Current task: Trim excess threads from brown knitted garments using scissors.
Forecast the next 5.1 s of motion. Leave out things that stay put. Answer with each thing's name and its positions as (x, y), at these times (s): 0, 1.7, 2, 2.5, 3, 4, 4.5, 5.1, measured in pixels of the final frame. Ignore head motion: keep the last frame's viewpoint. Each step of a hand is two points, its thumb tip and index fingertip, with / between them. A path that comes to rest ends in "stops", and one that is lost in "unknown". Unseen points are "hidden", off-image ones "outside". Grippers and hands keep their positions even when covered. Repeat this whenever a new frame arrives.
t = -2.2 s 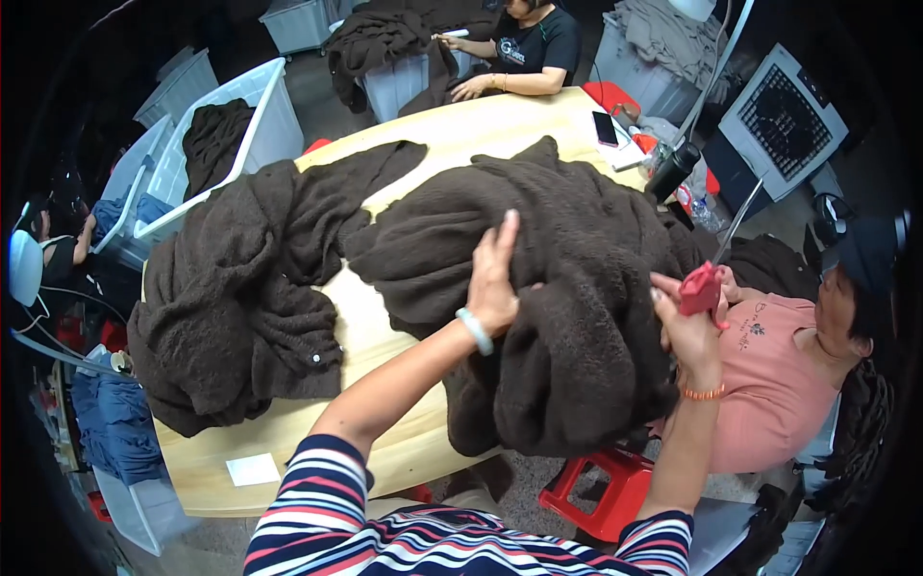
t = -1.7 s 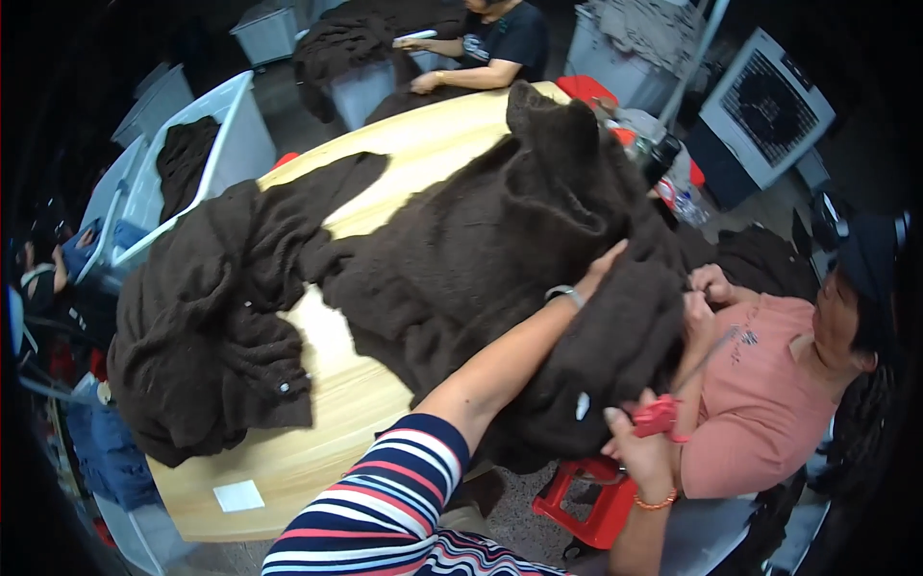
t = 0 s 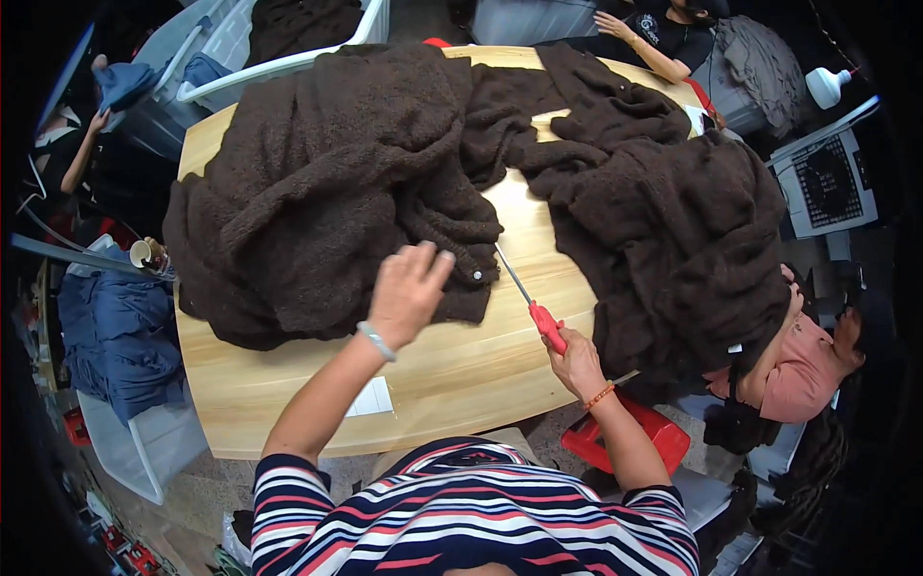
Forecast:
red air blow gun with metal nozzle: (541, 317) (569, 236) (639, 211) (654, 206) (499, 325) (564, 377) (486, 352) (527, 370)
brown knitted cardigan with buttons: (454, 238) (564, 270) (583, 271) (539, 279) (510, 271) (523, 289) (519, 291) (513, 291)
left hand: (434, 294)/(449, 256) (662, 388)/(684, 379) (530, 456)/(529, 433) (352, 290)/(361, 266) (383, 294)/(388, 281) (504, 379)/(506, 351) (505, 383)/(504, 358) (501, 404)/(502, 367)
right hand: (550, 339)/(557, 340) (548, 289)/(559, 264) (627, 265)/(628, 232) (653, 258)/(652, 232) (527, 357)/(524, 337) (584, 382)/(577, 371) (515, 359)/(519, 349) (554, 379)/(550, 366)

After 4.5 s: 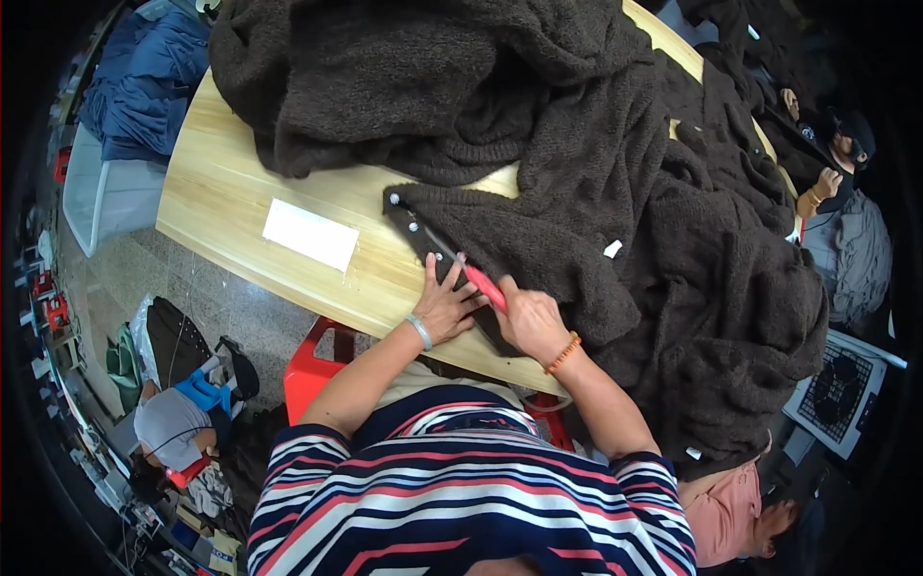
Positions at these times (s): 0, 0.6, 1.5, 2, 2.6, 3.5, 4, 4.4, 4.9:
red air blow gun with metal nozzle: (477, 278) (505, 325) (620, 126) (685, 143) (655, 260) (615, 192) (619, 200) (656, 233) (715, 298)
pile of brown knitted garments: (404, 79) (404, 79) (404, 79) (404, 79) (404, 79) (429, 8) outside outside (491, 39)
brown knitted cardigan with buttons: (548, 245) (542, 240) (569, 220) (587, 217) (531, 231) (540, 258) (524, 280) (531, 282) (542, 286)
left hand: (471, 323)/(487, 298) (453, 340)/(480, 306) (405, 366)/(409, 358) (527, 208)/(527, 187) (443, 295)/(428, 273) outside outside outside (494, 63)/(511, 31)
right hand: (501, 306)/(511, 299) (524, 353)/(529, 338) (588, 142)/(615, 156) (646, 162)/(657, 155) (645, 275)/(653, 285) (598, 225)/(611, 219) (601, 235)/(616, 228) (632, 238)/(618, 227) (671, 325)/(679, 300)

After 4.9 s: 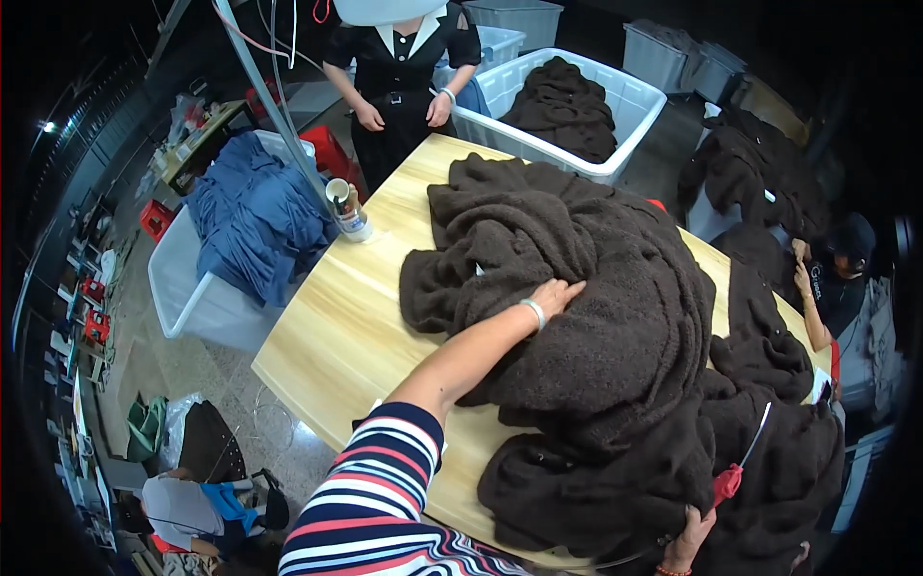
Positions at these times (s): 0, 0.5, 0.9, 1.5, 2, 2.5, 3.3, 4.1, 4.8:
red air blow gun with metal nozzle: (730, 478) (734, 500) (666, 548) (606, 556) (629, 479) (728, 534) (648, 545) (597, 481) (593, 546)
pile of brown knitted garments: (570, 295) (579, 305) (568, 326) stops
brown knitted cardigan with buttons: (591, 490) (609, 492) (593, 509) (526, 487) (529, 503) (553, 518) (529, 483) (513, 478) (507, 469)
left hand: (569, 310)/(584, 280) (555, 371)/(584, 353) (556, 440)/(585, 411) (442, 448)/(473, 424) (464, 532)/(490, 509) (429, 440)/(423, 423) (464, 481)/(469, 457) (448, 434)/(448, 425) (521, 503)/(539, 476)
right hand: (692, 507)/(701, 487) (692, 524)/(701, 507) (637, 569)/(643, 556) (591, 573)/(595, 575) (598, 498)/(622, 496) (688, 547)/(694, 545) (629, 554)/(628, 554) (583, 504)/(596, 504) (607, 552)/(608, 521)

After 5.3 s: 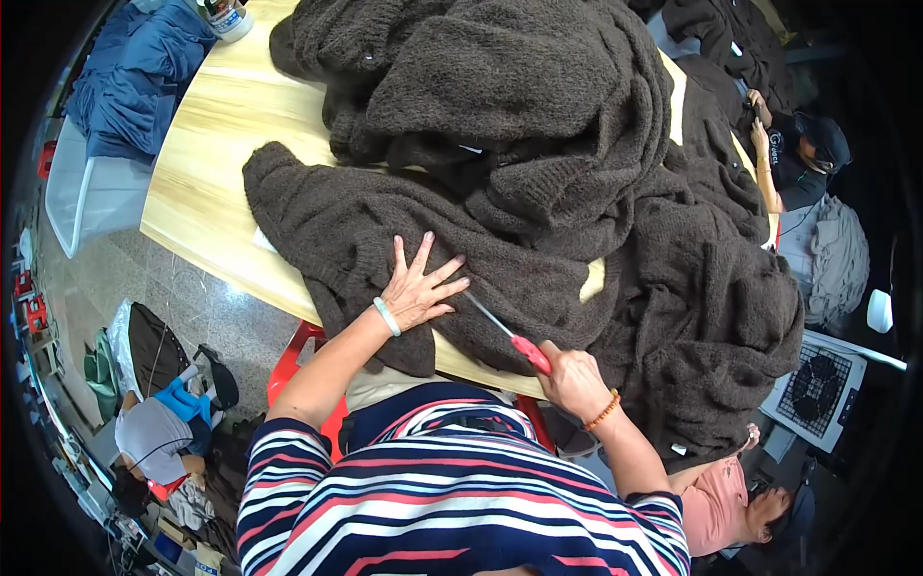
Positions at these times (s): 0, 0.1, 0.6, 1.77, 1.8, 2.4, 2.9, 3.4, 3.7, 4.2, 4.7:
red air blow gun with metal nozzle: (525, 348) (500, 327) (533, 341) (521, 349) (518, 346) (497, 327) (470, 318) (470, 315) (450, 304) hidden hidden
brown knitted cardigan with buttons: (425, 259) (427, 258) (422, 259) (424, 263) (424, 263) (423, 260) (425, 256) (389, 242) (381, 249) (498, 354) (514, 469)
left hand: (448, 311)/(468, 281) (447, 311)/(469, 281) (450, 311)/(466, 282) (450, 313)/(462, 288) (449, 313)/(462, 289) (445, 313)/(459, 293) (383, 244)/(381, 233) (370, 271)/(363, 256) (272, 203)/(270, 192) (447, 436)/(500, 456) (64, 405)/(58, 310)
right hand: (536, 367)/(546, 358) (513, 346)/(523, 339) (545, 362)/(553, 352) (535, 368)/(542, 358) (532, 366)/(540, 356) (512, 349)/(524, 342) (490, 343)/(498, 328) (489, 334)/(487, 314) (469, 326)/(465, 304) (405, 373)/(394, 349) (525, 428)/(520, 408)

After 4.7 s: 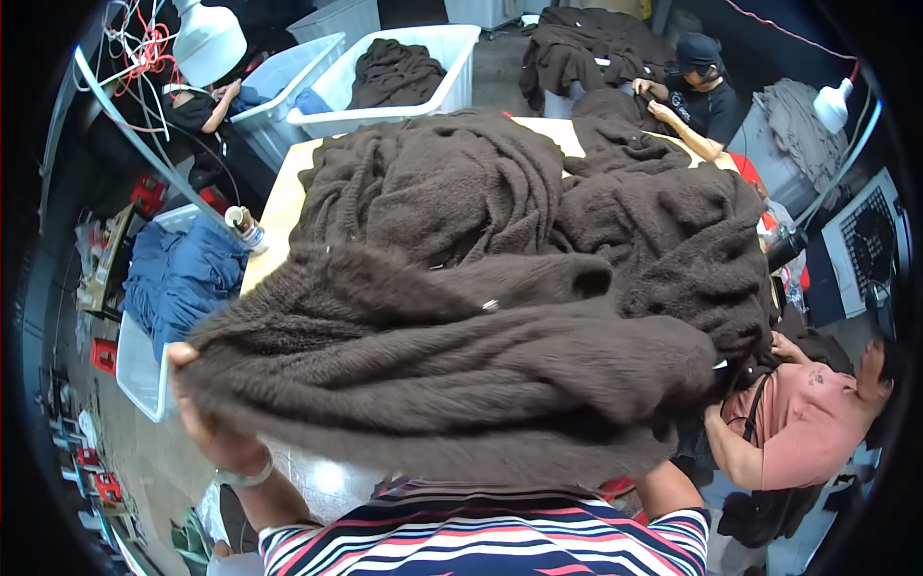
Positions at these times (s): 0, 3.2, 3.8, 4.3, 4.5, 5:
red air blow gun with metal nozzle: hidden (584, 286) (537, 255) (528, 231) (526, 240) (543, 250)
brown knitted cardigan with buttons: hidden (464, 181) (475, 190) (487, 201) stops
left hand: (208, 368)/(218, 330) (383, 200)/(365, 181) (485, 198)/(491, 180) (480, 199)/(480, 192) (481, 211)/(493, 197) (489, 237)/(504, 216)
right hand: (561, 435)/(545, 418) (584, 299)/(584, 285) (543, 270)/(544, 257) (533, 247)/(540, 247) (537, 253)/(545, 254) (549, 264)/(556, 266)

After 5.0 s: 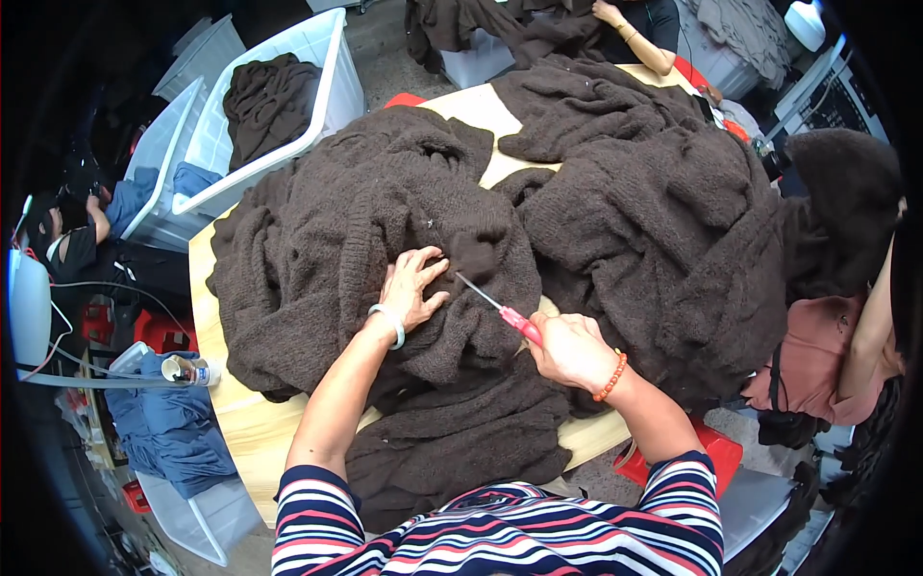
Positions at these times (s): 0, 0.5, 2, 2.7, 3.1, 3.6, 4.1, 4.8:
red air blow gun with metal nozzle: (516, 320) (529, 319) (547, 325) (514, 373) (514, 395) (507, 401) (548, 387) (546, 362)
brown knitted cardigan with buttons: (425, 259) (436, 258) (435, 262) (414, 285) (399, 301) (398, 306) (402, 294) (422, 367)
left hand: (439, 299)/(446, 266) (428, 211)/(415, 187) (423, 249)/(419, 234) (413, 302)/(416, 287) (370, 312)/(389, 295) (414, 348)/(432, 318) (470, 342)/(447, 296) (534, 495)/(534, 477)
right hand: (532, 338)/(540, 334) (536, 336)/(538, 323) (555, 340)/(561, 335) (527, 394)/(530, 376) (527, 407)/(528, 395) (520, 422)/(527, 410) (558, 402)/(562, 393) (543, 378)/(539, 368)

